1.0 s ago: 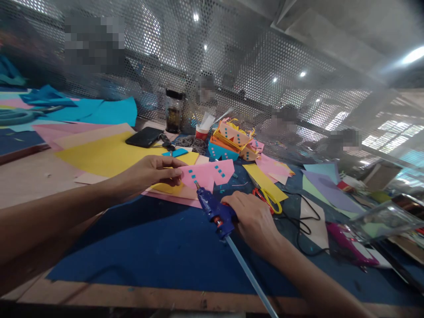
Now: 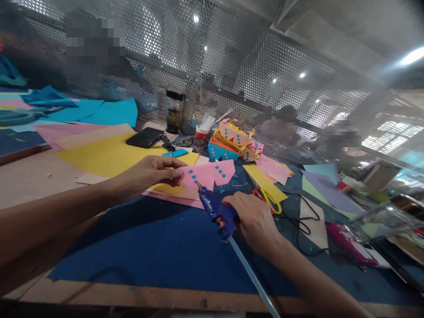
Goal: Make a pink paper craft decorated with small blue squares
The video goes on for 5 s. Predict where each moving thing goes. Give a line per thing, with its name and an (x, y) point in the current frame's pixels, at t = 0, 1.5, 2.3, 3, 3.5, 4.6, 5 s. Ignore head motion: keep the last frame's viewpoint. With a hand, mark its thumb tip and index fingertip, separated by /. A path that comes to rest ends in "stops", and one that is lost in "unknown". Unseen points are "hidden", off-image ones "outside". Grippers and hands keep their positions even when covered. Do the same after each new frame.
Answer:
blue hot glue gun: (219, 212) (218, 207) (216, 207) (222, 206) (217, 208) (270, 187) (275, 189)
right hand: (231, 207)/(223, 206) (227, 212)/(219, 204) (225, 211)/(219, 203) (231, 210)/(222, 202) (224, 212)/(220, 204) (273, 196)/(274, 184) (279, 197)/(281, 188)

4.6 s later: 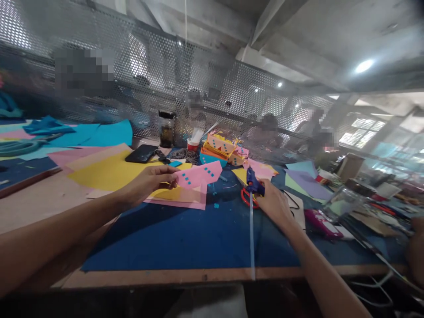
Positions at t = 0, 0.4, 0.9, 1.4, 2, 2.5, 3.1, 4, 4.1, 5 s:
pink paper craft with blue squares: (199, 175) (200, 180) (213, 186) (212, 188) (204, 191) (203, 193) (204, 173) (206, 177) stops
blue hot glue gun: (254, 185) (259, 186) (256, 191) (260, 193) stops
left hand: (181, 178)/(180, 177) (181, 177)/(181, 177) (195, 182)/(195, 180) (194, 184)/(194, 183) (197, 187)/(197, 186) (197, 191)/(198, 187) (185, 179)/(186, 172) (191, 185)/(188, 184) stops
right hand: (257, 193)/(258, 182) (263, 193)/(264, 186) (262, 197)/(263, 191) (222, 179)/(219, 170) (204, 192)/(199, 179) (210, 186)/(204, 179) (230, 163)/(226, 166) (198, 187)/(199, 191) stops

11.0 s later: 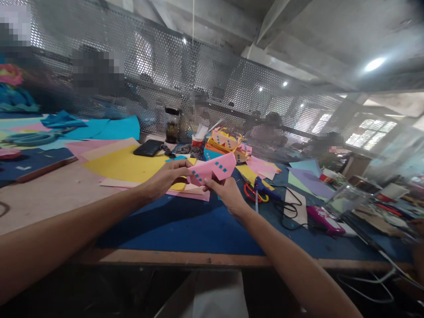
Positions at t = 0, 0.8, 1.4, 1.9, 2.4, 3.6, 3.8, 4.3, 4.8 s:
left hand: (196, 174)/(192, 174) (197, 173)/(192, 174) (195, 172)/(192, 174) (197, 178)/(195, 178) (197, 178)/(196, 177) (191, 164)/(189, 155) (190, 164)/(188, 155) (191, 166)/(186, 163) (192, 168)/(189, 166)
right hand: (203, 178)/(204, 184) (202, 179)/(203, 184) (203, 178)/(204, 184) (203, 177)/(205, 183) (204, 176)/(204, 181) (229, 161)/(224, 160) (234, 160)/(227, 161) (227, 165)/(223, 167) (223, 167)/(221, 167)

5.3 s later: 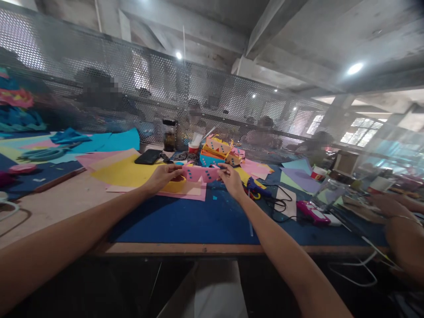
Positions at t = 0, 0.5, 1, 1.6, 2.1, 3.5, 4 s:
pink paper craft with blue squares: (202, 173) (200, 178) (200, 179) (200, 179) (201, 178) hidden (212, 132)
left hand: (188, 172)/(185, 171) (183, 172)/(182, 172) (178, 169)/(178, 170) (177, 170)/(177, 173) (178, 170)/(178, 173) (188, 172)/(187, 173) (225, 152)/(224, 160)

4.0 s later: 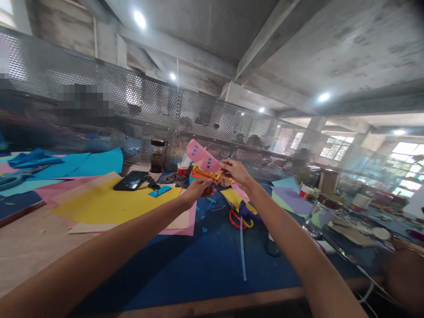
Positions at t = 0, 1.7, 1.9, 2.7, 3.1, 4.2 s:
pink paper craft with blue squares: (203, 157) (217, 149) (216, 152) (213, 160) stops
left hand: (216, 178)/(215, 185) (210, 213)/(203, 223) (210, 213)/(203, 223) (210, 213)/(203, 222) (209, 210)/(204, 219) (176, 211)/(177, 205)
right hand: (218, 164)/(219, 165) (224, 152)/(227, 151) unknown

